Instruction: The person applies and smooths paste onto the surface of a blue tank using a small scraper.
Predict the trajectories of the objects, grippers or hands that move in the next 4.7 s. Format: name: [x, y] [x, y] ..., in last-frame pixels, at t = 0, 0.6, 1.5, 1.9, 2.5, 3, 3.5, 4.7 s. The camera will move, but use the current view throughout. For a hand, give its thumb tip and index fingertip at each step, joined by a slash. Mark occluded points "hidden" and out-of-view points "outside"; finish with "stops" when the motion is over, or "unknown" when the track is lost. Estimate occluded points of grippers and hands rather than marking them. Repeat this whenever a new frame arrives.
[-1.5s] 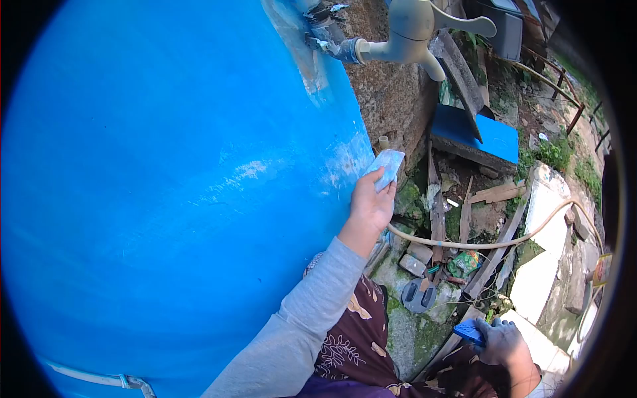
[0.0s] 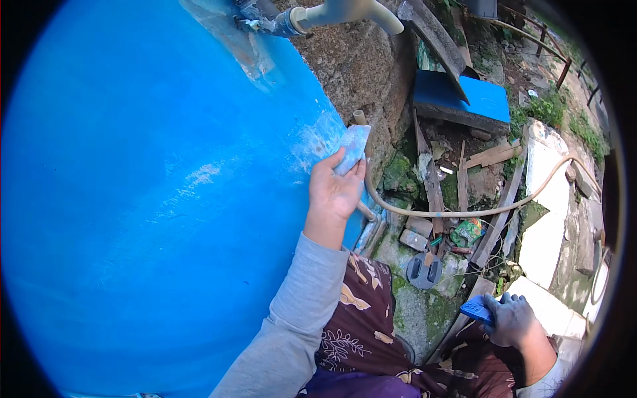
pale blue folded sandpaper: [352, 148] [366, 133] [366, 136] [361, 141] [372, 139] [369, 142] [370, 149] [367, 134]
left hand: [342, 146]/[349, 144] [357, 132]/[362, 132] [356, 135]/[361, 134] [349, 137]/[356, 134] [362, 135]/[365, 133] [363, 141]/[364, 140] [360, 149]/[364, 145] [360, 133]/[362, 132]

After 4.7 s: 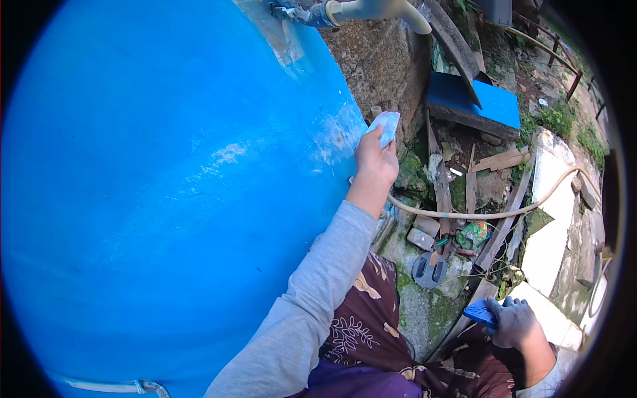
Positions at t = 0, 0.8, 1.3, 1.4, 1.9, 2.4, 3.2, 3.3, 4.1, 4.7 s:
pale blue folded sandpaper: [384, 128] [373, 135] [385, 130] [388, 134] [390, 142] [382, 150] [388, 147] [374, 149] [382, 139] [393, 151]
left hand: [377, 127]/[379, 126] [360, 132]/[369, 131] [376, 126]/[379, 126] [380, 133]/[382, 132] [382, 140]/[386, 139] [371, 144]/[377, 141] [377, 144]/[384, 141] [361, 143]/[369, 139] [369, 135]/[376, 133] [382, 146]/[388, 143]

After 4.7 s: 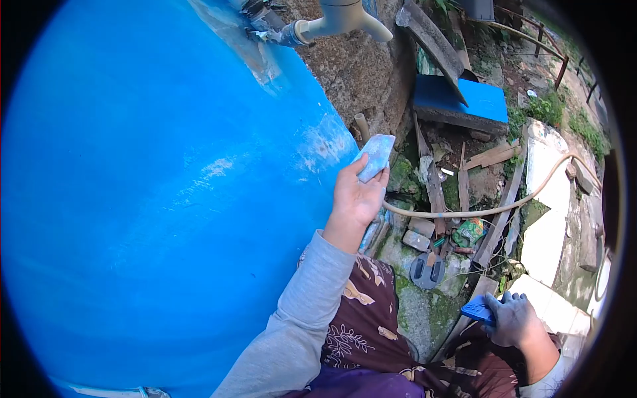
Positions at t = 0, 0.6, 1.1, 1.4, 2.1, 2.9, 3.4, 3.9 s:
pale blue folded sandpaper: [375, 156] [359, 139] [363, 136] [355, 144] [369, 141] [362, 140] [372, 146] [376, 146]
left hand: [363, 153]/[371, 149] [347, 136]/[356, 133] [351, 134]/[360, 133] [352, 142]/[361, 139] [360, 139]/[366, 137] [350, 137]/[358, 135] [360, 140]/[364, 138] [366, 143]/[370, 141]

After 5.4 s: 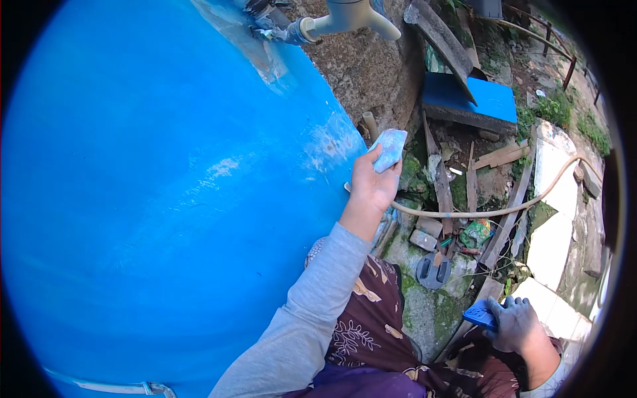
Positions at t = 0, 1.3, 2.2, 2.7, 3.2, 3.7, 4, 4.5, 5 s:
pale blue folded sandpaper: [388, 149] [385, 155] [401, 148] [369, 128] [364, 134] [403, 160] [418, 137] [365, 141] [358, 136]
blue plastic scraper: [480, 314] [479, 313] [480, 318] [477, 326] [477, 334] [475, 338] [477, 338] [478, 326] [473, 319]
left hand: [377, 145]/[384, 140] [371, 149]/[380, 146] [381, 140]/[393, 139] [379, 139]/[376, 109] [362, 161]/[371, 127] [413, 170]/[403, 145] [397, 129]/[413, 124] [346, 136]/[359, 131] [343, 134]/[355, 128]
right hand: [488, 336]/[498, 300] [488, 334]/[497, 299] [490, 337]/[499, 301] [484, 344]/[492, 312] [484, 354]/[493, 318] [481, 358]/[492, 322] [480, 359]/[492, 323] [481, 345]/[491, 314] [480, 337]/[486, 310]

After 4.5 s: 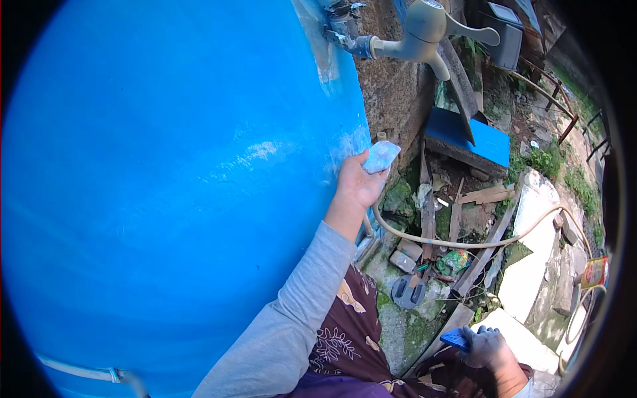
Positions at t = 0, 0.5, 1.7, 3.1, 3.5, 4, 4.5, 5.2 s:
blue plastic scraper: [456, 339] [451, 333] [459, 329] stops
right hand: [458, 357]/[468, 330] [457, 350]/[463, 327] [466, 345]/[471, 322] stops

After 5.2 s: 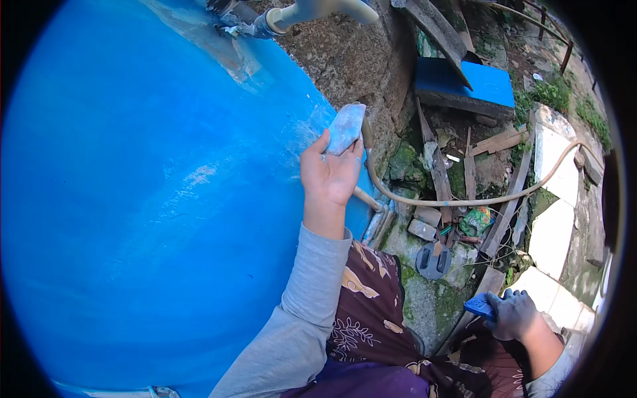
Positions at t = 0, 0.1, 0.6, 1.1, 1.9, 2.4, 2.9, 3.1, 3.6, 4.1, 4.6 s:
pale blue folded sandpaper: [344, 128] [344, 128] [361, 137] [391, 143] [368, 130] [372, 129] [375, 130] [373, 130] [348, 125] [356, 125] [348, 122]
left hand: [328, 132]/[347, 126] [321, 129]/[342, 118] [344, 135]/[357, 131] [373, 138]/[386, 135] [347, 134]/[364, 126] [345, 139]/[371, 125] [349, 138]/[372, 126] [348, 136]/[372, 126] [333, 129]/[349, 121] stops

